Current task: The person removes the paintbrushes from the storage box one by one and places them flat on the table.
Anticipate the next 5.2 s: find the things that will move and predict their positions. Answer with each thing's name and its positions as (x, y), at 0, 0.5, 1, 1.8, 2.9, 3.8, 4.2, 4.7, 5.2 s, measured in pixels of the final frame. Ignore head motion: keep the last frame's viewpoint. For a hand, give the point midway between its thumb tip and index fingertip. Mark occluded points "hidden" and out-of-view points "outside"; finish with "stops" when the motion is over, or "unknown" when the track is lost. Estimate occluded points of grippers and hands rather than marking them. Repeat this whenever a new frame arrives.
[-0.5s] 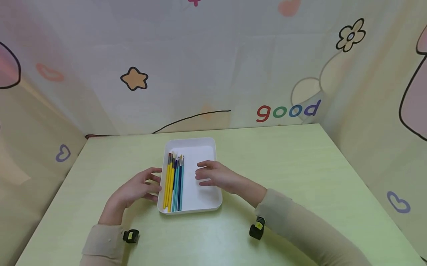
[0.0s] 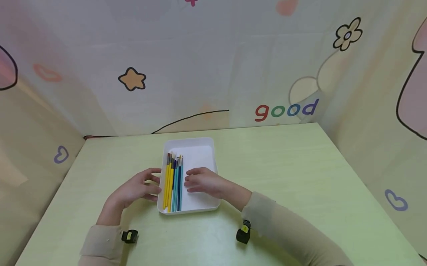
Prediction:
thick yellow paintbrush: (171, 184) (171, 184) (171, 184) (171, 184) (176, 179) (190, 178) (196, 176) (204, 173) (213, 170)
white plastic tray: (189, 176) (196, 174) stops
right hand: (191, 174) (195, 172) (192, 171) (185, 172) (179, 175) (191, 171) (196, 168) (205, 166) (213, 162)

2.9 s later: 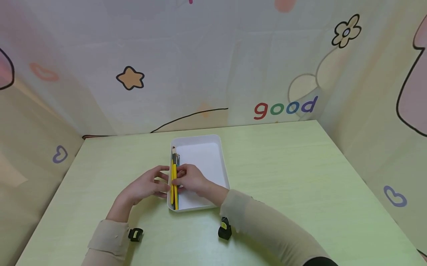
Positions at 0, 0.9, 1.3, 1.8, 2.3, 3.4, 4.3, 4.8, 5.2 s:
thick yellow paintbrush: (175, 178) (189, 176) (195, 175) (203, 172) (212, 168) (230, 170) stops
right hand: (179, 174) (190, 170) (196, 167) (205, 164) (212, 161) (229, 163) (230, 168) (230, 167) (228, 161)

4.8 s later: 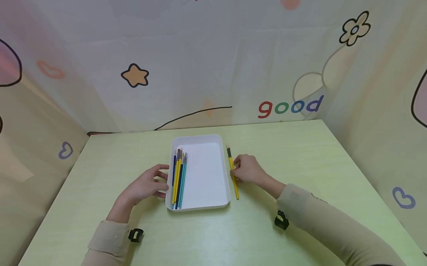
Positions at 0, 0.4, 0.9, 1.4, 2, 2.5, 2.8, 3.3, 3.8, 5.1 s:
teal paintbrush: (183, 181) (183, 181) (183, 181) (183, 181) (183, 181) (183, 181) (183, 181) (183, 181) (174, 179) (177, 179)
right hand: (233, 166) (231, 160) (222, 157) (212, 162) (197, 172) (189, 172) (188, 172) (184, 172) stops

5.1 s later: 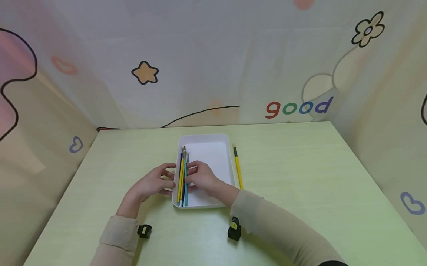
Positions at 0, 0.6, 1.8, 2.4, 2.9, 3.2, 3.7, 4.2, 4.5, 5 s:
teal paintbrush: (185, 177) (197, 174) (223, 166) (242, 166) (251, 172) stops
right hand: (189, 171) (199, 165) (224, 159) (241, 159) (249, 165) stops

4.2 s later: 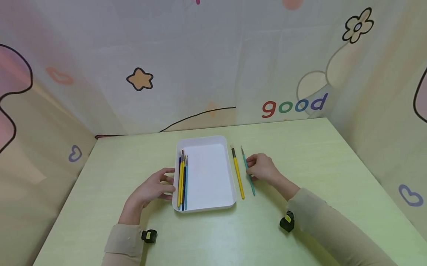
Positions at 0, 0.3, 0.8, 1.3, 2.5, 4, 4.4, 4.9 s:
right hand: (246, 164) (248, 165) (247, 164) (243, 157) (213, 163) (190, 172) (188, 174) (186, 175)

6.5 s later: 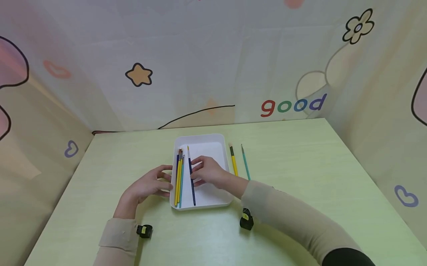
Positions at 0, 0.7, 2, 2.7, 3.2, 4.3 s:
dark blue paintbrush: (191, 177) (202, 173) (238, 167) (253, 167) (257, 167) (258, 168)
right hand: (194, 168) (204, 165) (237, 159) (252, 158) stops

